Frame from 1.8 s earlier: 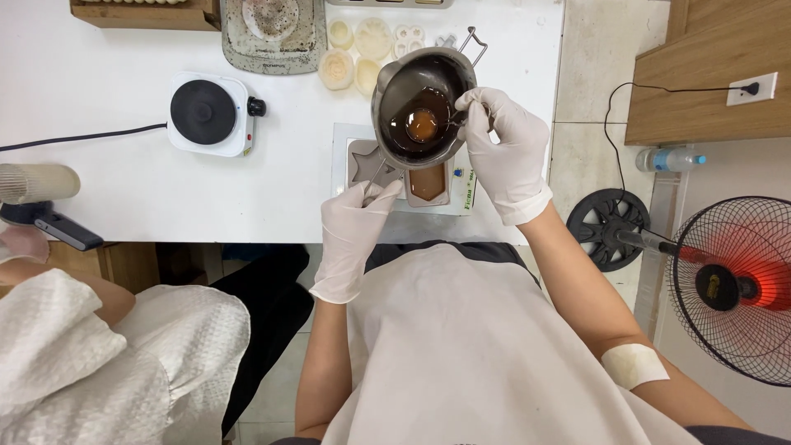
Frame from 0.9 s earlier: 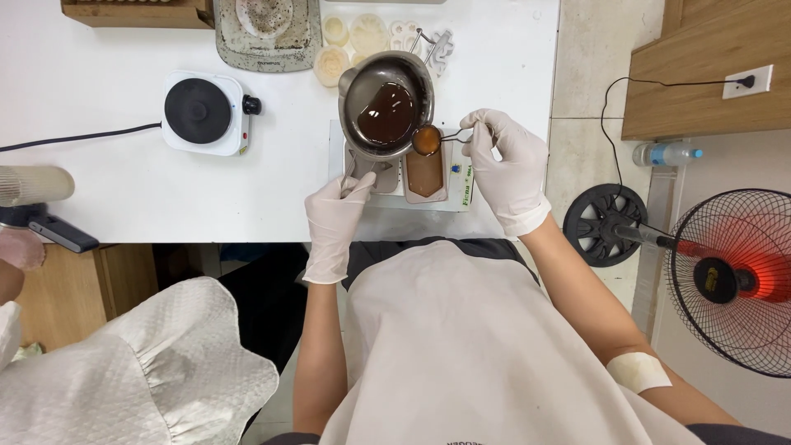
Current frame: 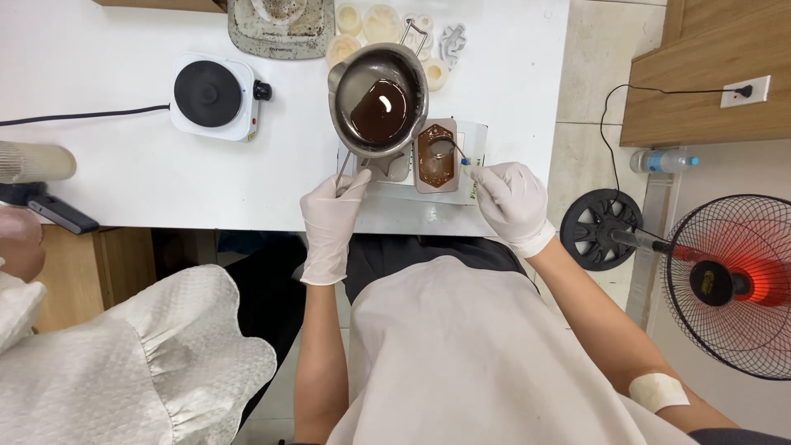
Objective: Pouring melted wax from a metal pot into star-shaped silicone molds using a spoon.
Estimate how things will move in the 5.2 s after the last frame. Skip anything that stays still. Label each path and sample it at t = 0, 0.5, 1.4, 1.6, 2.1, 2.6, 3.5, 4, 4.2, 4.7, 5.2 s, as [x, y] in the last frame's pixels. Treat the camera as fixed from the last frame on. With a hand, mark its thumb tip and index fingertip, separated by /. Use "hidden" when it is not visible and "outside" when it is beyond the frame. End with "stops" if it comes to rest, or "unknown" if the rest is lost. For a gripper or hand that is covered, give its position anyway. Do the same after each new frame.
metal melting pot: [378, 100] [375, 102] [405, 120] [406, 120] [407, 121] [405, 122] [386, 115] [384, 111] [381, 110] [378, 111] [402, 114]
small metal spoon: [449, 145] [448, 148] [408, 130] [409, 132] [414, 137] [422, 134] [448, 153] [447, 143] [446, 141] [456, 145] [433, 118]
left hand: [368, 176]/[360, 189] [365, 178]/[359, 192] [389, 195]/[378, 206] [389, 196]/[378, 208] [389, 196]/[379, 206] [389, 195]/[380, 206] [374, 182]/[368, 198] [372, 181]/[365, 199] [369, 182]/[362, 200] [367, 183]/[360, 201] [383, 188]/[376, 201]
right hand: [482, 178]/[470, 168] [498, 154]/[490, 147] [442, 121]/[433, 114] [445, 122]/[435, 115] [449, 118]/[440, 114] [457, 111]/[448, 111] [483, 141]/[476, 139] [481, 156]/[475, 148] [480, 167]/[470, 158] [491, 162]/[483, 156] [482, 109]/[472, 105]

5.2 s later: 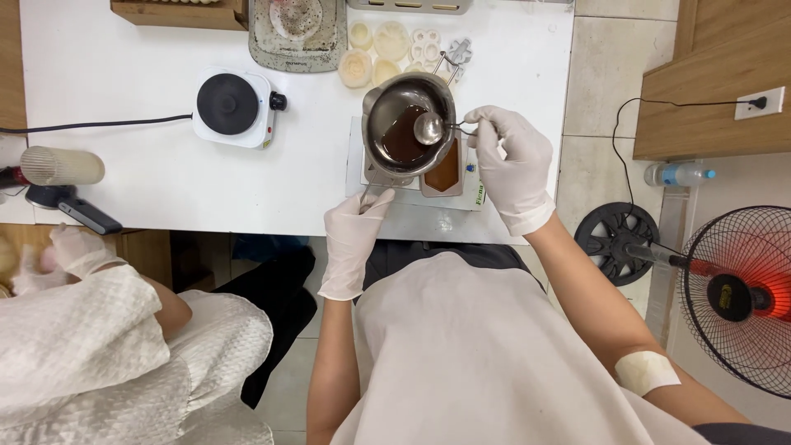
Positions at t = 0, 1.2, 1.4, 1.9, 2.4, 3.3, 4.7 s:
metal melting pot: [409, 124] [421, 123] [420, 126] [421, 126] [422, 127] [420, 128] [385, 117]
small metal spoon: [439, 127] [436, 137] [436, 138] [437, 136] [435, 136] [435, 140] [457, 156]
left hand: [390, 195]/[383, 209] [400, 197]/[389, 211] [400, 198]/[389, 212] [401, 199]/[390, 211] [401, 199]/[390, 212] [399, 199]/[388, 215] [372, 188]/[367, 203]
right hand: [487, 120]/[477, 115] [472, 120]/[462, 118] [474, 119]/[464, 117] [473, 123]/[464, 118] [467, 126]/[462, 120] [473, 121]/[463, 120] [492, 165]/[486, 159]

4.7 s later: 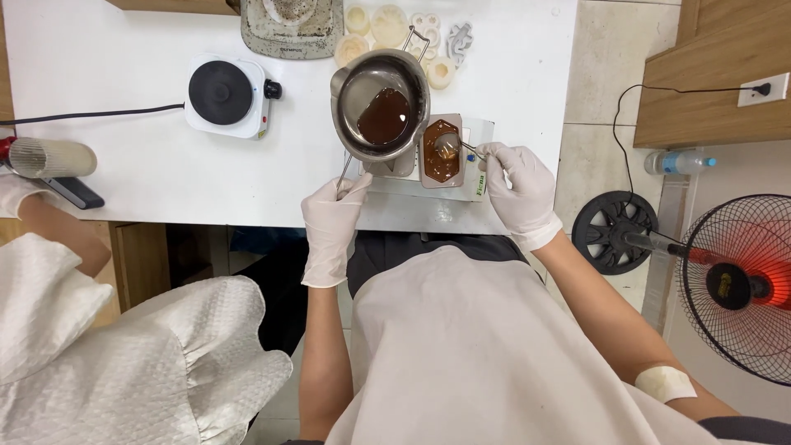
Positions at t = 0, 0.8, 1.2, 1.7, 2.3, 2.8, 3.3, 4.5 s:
metal melting pot: [381, 105] [388, 104] [411, 111] [426, 118] [429, 118] [424, 119] [400, 114] [382, 111]
small metal spoon: [455, 145] [466, 151] [450, 118] [438, 120] [439, 128] [441, 130] [453, 146] [453, 146]
left hand: [368, 178]/[363, 194] [374, 177]/[367, 193] [390, 184]/[379, 198] [402, 191]/[388, 201] [404, 192]/[389, 202] [400, 192]/[386, 204] [381, 184]/[372, 195] [369, 182]/[360, 197]
right hand: [491, 155]/[484, 148] [508, 160]/[501, 154] [508, 108]/[496, 104] [472, 114]/[466, 107] [474, 115]/[467, 109] [481, 113]/[473, 110] [497, 132]/[489, 130] [482, 180]/[464, 174]

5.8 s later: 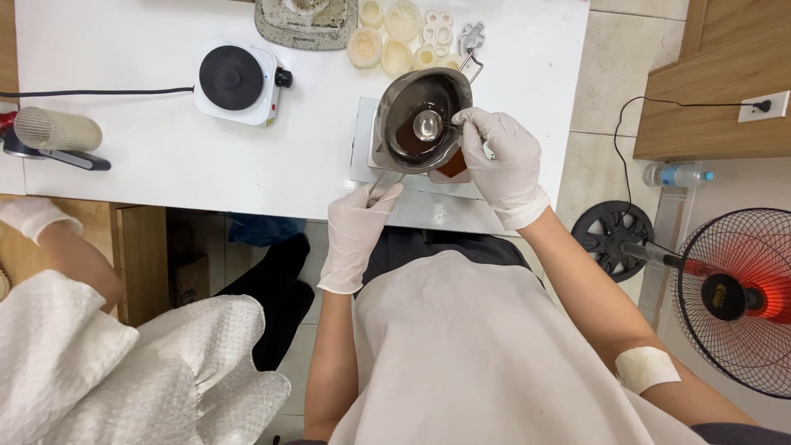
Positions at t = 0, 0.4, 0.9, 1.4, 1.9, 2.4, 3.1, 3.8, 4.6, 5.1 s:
metal melting pot: [424, 119] [425, 119] [427, 119] [422, 119] [412, 115] [403, 110] [385, 106] [417, 115] [432, 120] [435, 122]
small metal spoon: [438, 125] [438, 129] [441, 131] [449, 134] [469, 154] [467, 147] [460, 148] [472, 122] [452, 130] [451, 135]
left hand: [398, 189]/[387, 198] [401, 189]/[389, 196] [401, 190]/[388, 202] [397, 189]/[385, 200] [392, 183]/[380, 199] [387, 182]/[376, 196] [378, 180]/[369, 198] [409, 189]/[399, 199] [423, 195]/[409, 207] [424, 197]/[410, 209]
right hand: [470, 122]/[463, 116] [469, 123]/[462, 115] [478, 113]/[469, 110] [492, 120]/[483, 117] [511, 148]/[503, 145] [502, 170]/[494, 164] [493, 154]/[488, 145] [536, 93]/[520, 93] [481, 117]/[473, 111] [481, 112]/[473, 109]

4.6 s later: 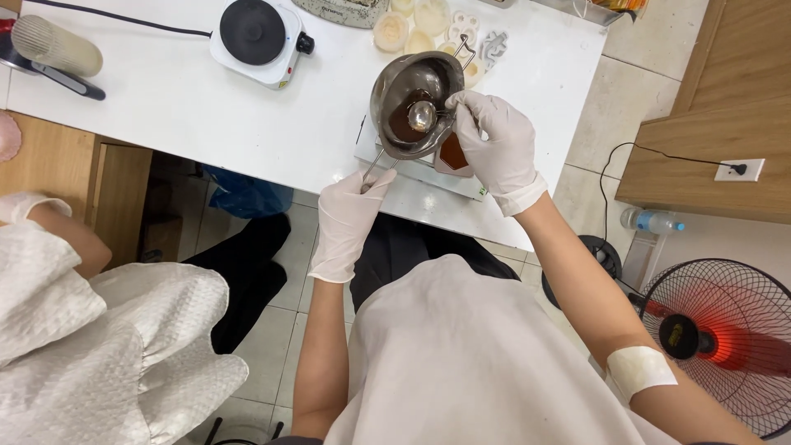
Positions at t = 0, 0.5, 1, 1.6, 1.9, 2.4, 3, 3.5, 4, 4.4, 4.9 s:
metal melting pot: [415, 105] [417, 107] [412, 109] [403, 110] [402, 110] [400, 110] [396, 109] [399, 107] stops
small metal spoon: [431, 115] [430, 121] [430, 121] [425, 120] [422, 123] [414, 129] [408, 102] [415, 93] [421, 98] [416, 111] [415, 117]
right hand: [461, 108]/[455, 101] [462, 103]/[455, 99] [466, 99]/[459, 98] [463, 97]/[456, 95] [458, 97]/[450, 98] [447, 95]/[437, 101] [445, 106]/[435, 101] [449, 118]/[436, 108] [461, 114]/[452, 103] [450, 114]/[442, 109] [450, 110]/[441, 105]

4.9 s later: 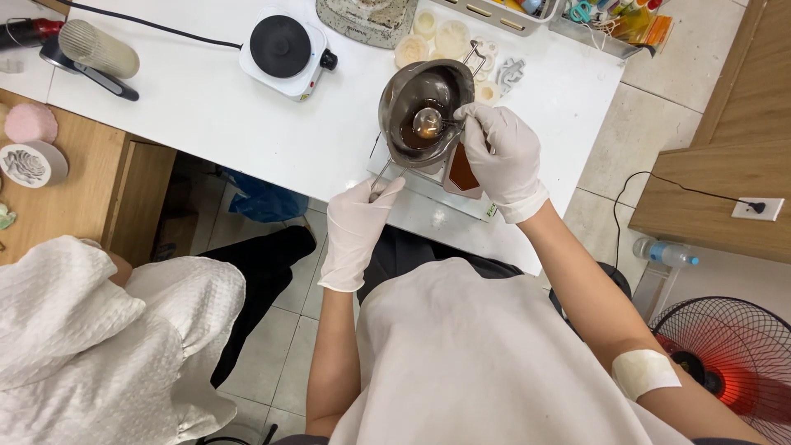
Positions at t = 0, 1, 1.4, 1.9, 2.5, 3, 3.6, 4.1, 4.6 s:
metal melting pot: [425, 114] [419, 117] [408, 117] [376, 110] [368, 106] [367, 106] [375, 105] [402, 106] [411, 107]
small metal spoon: [438, 122] [435, 127] [433, 129] [440, 129] [433, 127] [430, 133] [442, 110] [422, 106] [423, 113]
left hand: [401, 184]/[389, 194] [396, 186]/[382, 200] [389, 185]/[377, 196] [366, 177]/[357, 191] [361, 174]/[353, 187] [360, 173]/[352, 188] [366, 174]/[358, 187] [386, 177]/[375, 187] [393, 177]/[379, 189]
right hand: [471, 118]/[463, 112] [473, 107]/[465, 103] [471, 107]/[463, 104] [474, 110]/[466, 110] [460, 126]/[456, 120] [454, 158]/[438, 147] [500, 89]/[489, 85] [459, 90]/[451, 87] [453, 100]/[447, 94]

